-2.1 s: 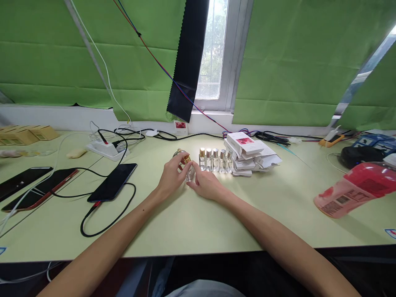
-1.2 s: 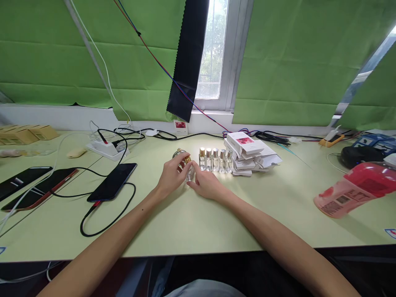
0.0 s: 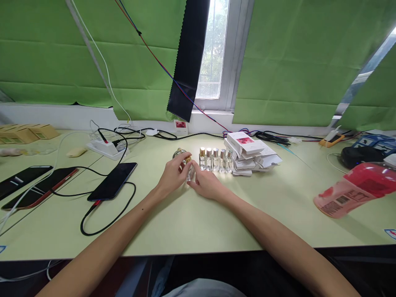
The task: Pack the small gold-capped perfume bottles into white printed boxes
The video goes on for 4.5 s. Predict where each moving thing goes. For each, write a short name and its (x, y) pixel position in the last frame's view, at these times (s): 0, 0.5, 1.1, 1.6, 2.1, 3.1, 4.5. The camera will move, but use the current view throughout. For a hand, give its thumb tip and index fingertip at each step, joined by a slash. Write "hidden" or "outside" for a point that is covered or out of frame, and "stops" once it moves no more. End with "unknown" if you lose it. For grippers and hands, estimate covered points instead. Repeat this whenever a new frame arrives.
left hand: (191, 163)/(193, 157) (191, 165)/(192, 156) (192, 169)/(193, 154) (193, 170)/(194, 156) stops

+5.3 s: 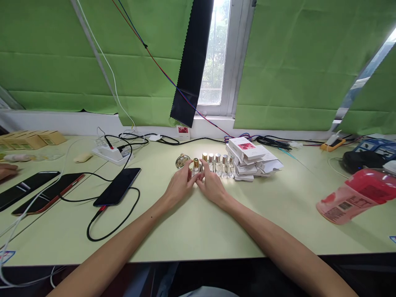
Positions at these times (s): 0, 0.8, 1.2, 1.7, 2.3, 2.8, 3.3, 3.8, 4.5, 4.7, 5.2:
round glass perfume bottle: (183, 161) (183, 161) (184, 163) (183, 164) (184, 166) (183, 168) (186, 171) (187, 173) (188, 175) (190, 176) (193, 175)
gold bottle cap: hidden (191, 173) (191, 173) (191, 173) (191, 173) (191, 173) (191, 173) (191, 173) (196, 180) (197, 181) (198, 183)
left hand: (198, 173)/(195, 163) (183, 166)/(184, 159) (189, 172)/(189, 163) (190, 175)/(189, 168) (188, 175)/(188, 174) (187, 179)/(187, 180) (187, 185)/(187, 186) (186, 190)/(184, 192) (185, 194)/(183, 196) (187, 193)/(185, 196) (188, 190)/(188, 193)
right hand: (199, 180)/(199, 159) (198, 179)/(192, 173) (196, 181)/(192, 173) (193, 184)/(187, 171) (192, 186)/(187, 174) (196, 184)/(187, 179) (196, 181)/(190, 179) (198, 176)/(194, 170) (196, 183)/(197, 179) (197, 183)/(197, 172) (200, 184)/(198, 171)

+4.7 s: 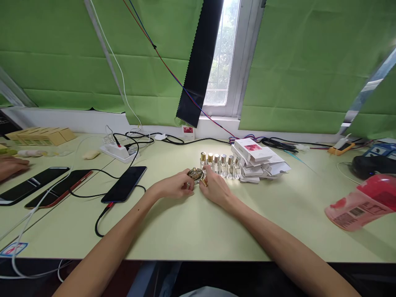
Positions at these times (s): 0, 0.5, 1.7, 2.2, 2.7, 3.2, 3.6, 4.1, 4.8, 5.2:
left hand: (192, 193)/(190, 195) (193, 189)/(192, 192) (193, 165)/(196, 166) (196, 166)/(198, 167) (197, 166)/(197, 169) stops

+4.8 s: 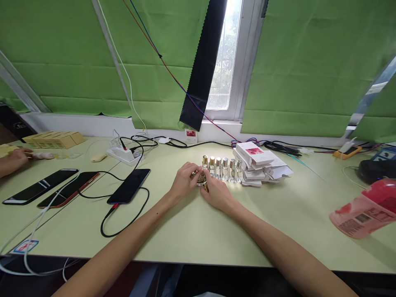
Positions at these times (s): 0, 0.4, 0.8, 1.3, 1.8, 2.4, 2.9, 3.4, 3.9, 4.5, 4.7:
gold bottle cap: (205, 187) (206, 188) (206, 188) (206, 187) (206, 188) (207, 188) (207, 187) (210, 183) (210, 178) (211, 174) (212, 173)
right hand: (204, 188)/(202, 175) (204, 187)/(202, 174) (204, 188)/(202, 174) (203, 187)/(202, 175) (203, 187)/(202, 174) (203, 187)/(202, 174) (205, 187)/(203, 174) (211, 184)/(210, 173) (209, 177)/(208, 170) (209, 174)/(207, 167) (210, 173)/(208, 167)

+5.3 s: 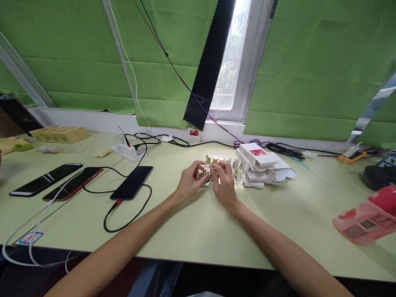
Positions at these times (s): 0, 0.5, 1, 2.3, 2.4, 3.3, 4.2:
left hand: (209, 174)/(206, 166) (209, 174)/(208, 167) (208, 176)/(209, 170) (209, 180)/(208, 179) (208, 180)/(208, 180) (208, 180)/(208, 182) (207, 181)/(207, 183)
right hand: (215, 172)/(209, 167) (212, 172)/(210, 167) (211, 173)/(206, 167) (209, 174)/(202, 166) stops

